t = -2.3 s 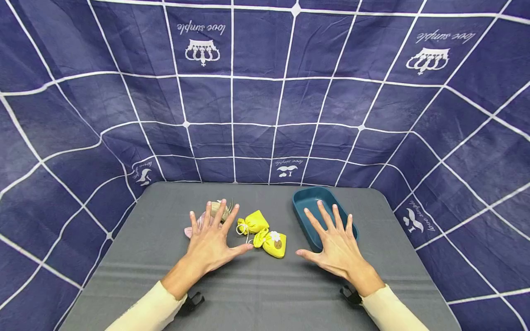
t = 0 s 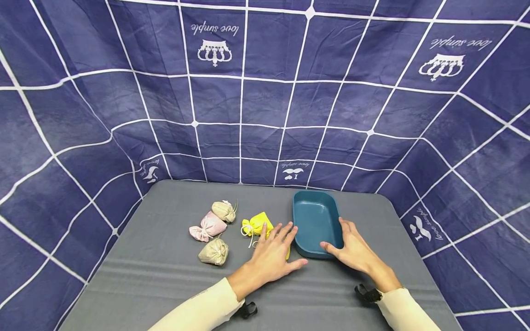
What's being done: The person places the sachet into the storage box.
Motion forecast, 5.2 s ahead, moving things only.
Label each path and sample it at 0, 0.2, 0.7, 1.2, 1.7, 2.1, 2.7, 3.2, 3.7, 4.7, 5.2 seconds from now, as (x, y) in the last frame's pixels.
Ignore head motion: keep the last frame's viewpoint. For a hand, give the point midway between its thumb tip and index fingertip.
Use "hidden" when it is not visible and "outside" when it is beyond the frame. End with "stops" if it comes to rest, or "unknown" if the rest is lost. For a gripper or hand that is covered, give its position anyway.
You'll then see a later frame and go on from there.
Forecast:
teal storage box: (316, 224) (313, 225) (301, 228) (296, 228) stops
yellow sachet: (280, 249) (280, 249) (280, 249) (280, 249) (265, 253) (267, 252) (267, 249) (265, 242) (263, 223) (283, 199) (295, 197)
left hand: (300, 247) (295, 247) (280, 249) (272, 251) (263, 256) (262, 254) (262, 253) (256, 244) (255, 227) (277, 197) (291, 195)
right hand: (330, 233) (327, 237) (317, 241) (313, 240) stops

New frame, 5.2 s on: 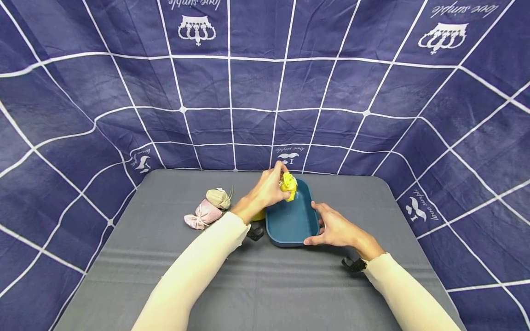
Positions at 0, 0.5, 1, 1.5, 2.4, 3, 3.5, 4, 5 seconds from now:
yellow sachet: (288, 185) (298, 186) (297, 195) stops
yellow sachet: (259, 216) (259, 216) (259, 216) (259, 216) (250, 211) stops
left hand: (285, 183) (297, 185) (293, 188) (271, 193) (253, 212) (253, 212) (252, 211) (252, 210) (248, 204)

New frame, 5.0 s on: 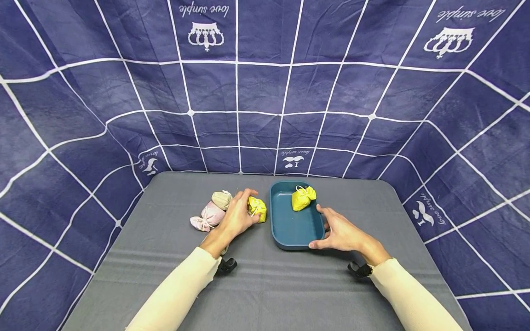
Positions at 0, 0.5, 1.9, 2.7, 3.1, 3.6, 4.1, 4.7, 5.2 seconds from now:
yellow sachet: (257, 209) (256, 208) (268, 192) (280, 186) (283, 186) (286, 188) (287, 196) stops
left hand: (254, 207) (252, 205) (264, 188) (278, 182) (281, 182) (284, 183) (285, 186) (279, 189) (263, 195)

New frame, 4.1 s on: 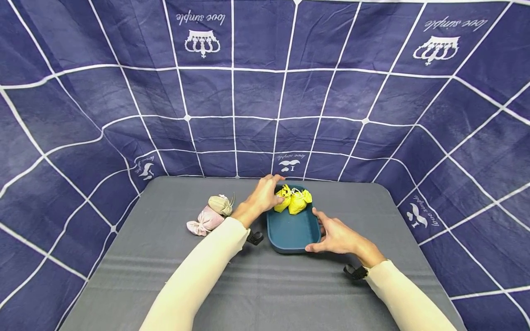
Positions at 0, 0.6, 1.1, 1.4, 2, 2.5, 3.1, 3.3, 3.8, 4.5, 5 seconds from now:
beige sachet: hidden hidden (218, 248) (218, 248) (218, 248) (218, 248) (214, 249) (214, 249) (218, 246) (222, 241) (227, 236)
left hand: (281, 190) (275, 192) (259, 198) (249, 207) (227, 232) (221, 255) (212, 252) (214, 252) (217, 251) (221, 245) (226, 239)

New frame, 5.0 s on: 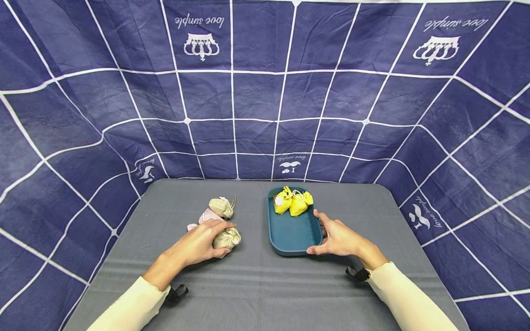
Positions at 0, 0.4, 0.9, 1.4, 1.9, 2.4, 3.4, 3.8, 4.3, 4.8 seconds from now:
beige sachet: (228, 239) (235, 234) (250, 226) (261, 223) (269, 220) (275, 219) (298, 212) (304, 211) (304, 221) (302, 223)
left hand: (227, 241) (235, 236) (251, 228) (263, 225) (272, 221) (278, 219) (301, 212) (307, 212) (307, 213) (292, 208)

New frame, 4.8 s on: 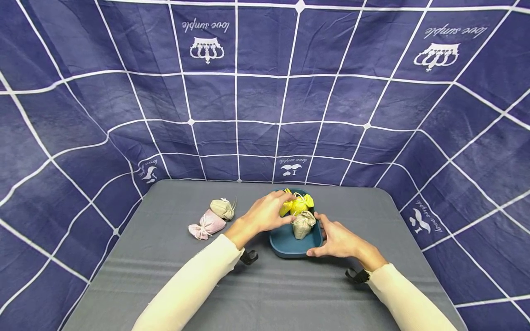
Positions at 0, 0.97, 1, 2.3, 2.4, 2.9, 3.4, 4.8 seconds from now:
left hand: (293, 210) (242, 210) (240, 210) (207, 224) (207, 224) (205, 222) (204, 223) (210, 214)

